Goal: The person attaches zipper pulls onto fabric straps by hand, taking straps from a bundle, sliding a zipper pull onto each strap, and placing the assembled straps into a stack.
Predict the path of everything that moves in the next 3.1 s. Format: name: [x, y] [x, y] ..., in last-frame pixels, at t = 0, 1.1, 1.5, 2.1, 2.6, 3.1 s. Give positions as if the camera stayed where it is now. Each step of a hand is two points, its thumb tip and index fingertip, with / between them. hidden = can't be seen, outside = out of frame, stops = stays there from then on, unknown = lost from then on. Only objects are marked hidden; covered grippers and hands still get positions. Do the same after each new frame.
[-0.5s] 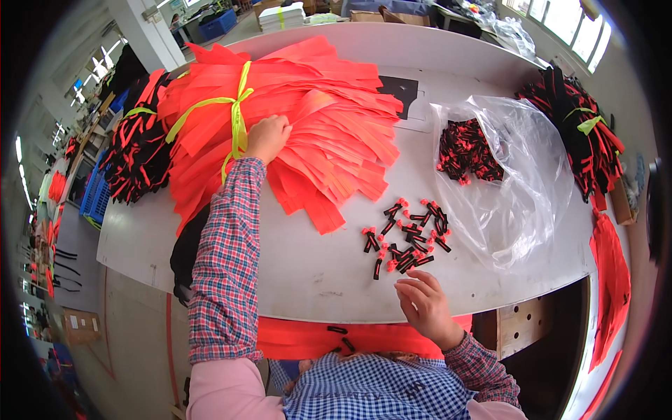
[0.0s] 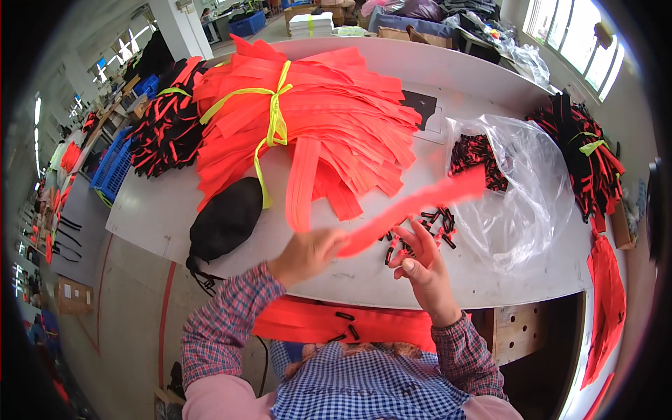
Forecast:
red fabric zipper strap: [302, 218] [311, 286] [309, 290] [306, 282] [309, 289] [304, 296]
left hand: [343, 242]/[339, 234] [353, 316]/[356, 305] [360, 318]/[362, 309] [347, 308]/[349, 298] [355, 311]/[356, 302] [356, 318]/[361, 309]
right hand: [403, 261]/[411, 229] [363, 317]/[363, 315] [368, 304]/[362, 312] [397, 242]/[400, 239] [383, 310]/[381, 301] [371, 320]/[368, 306]

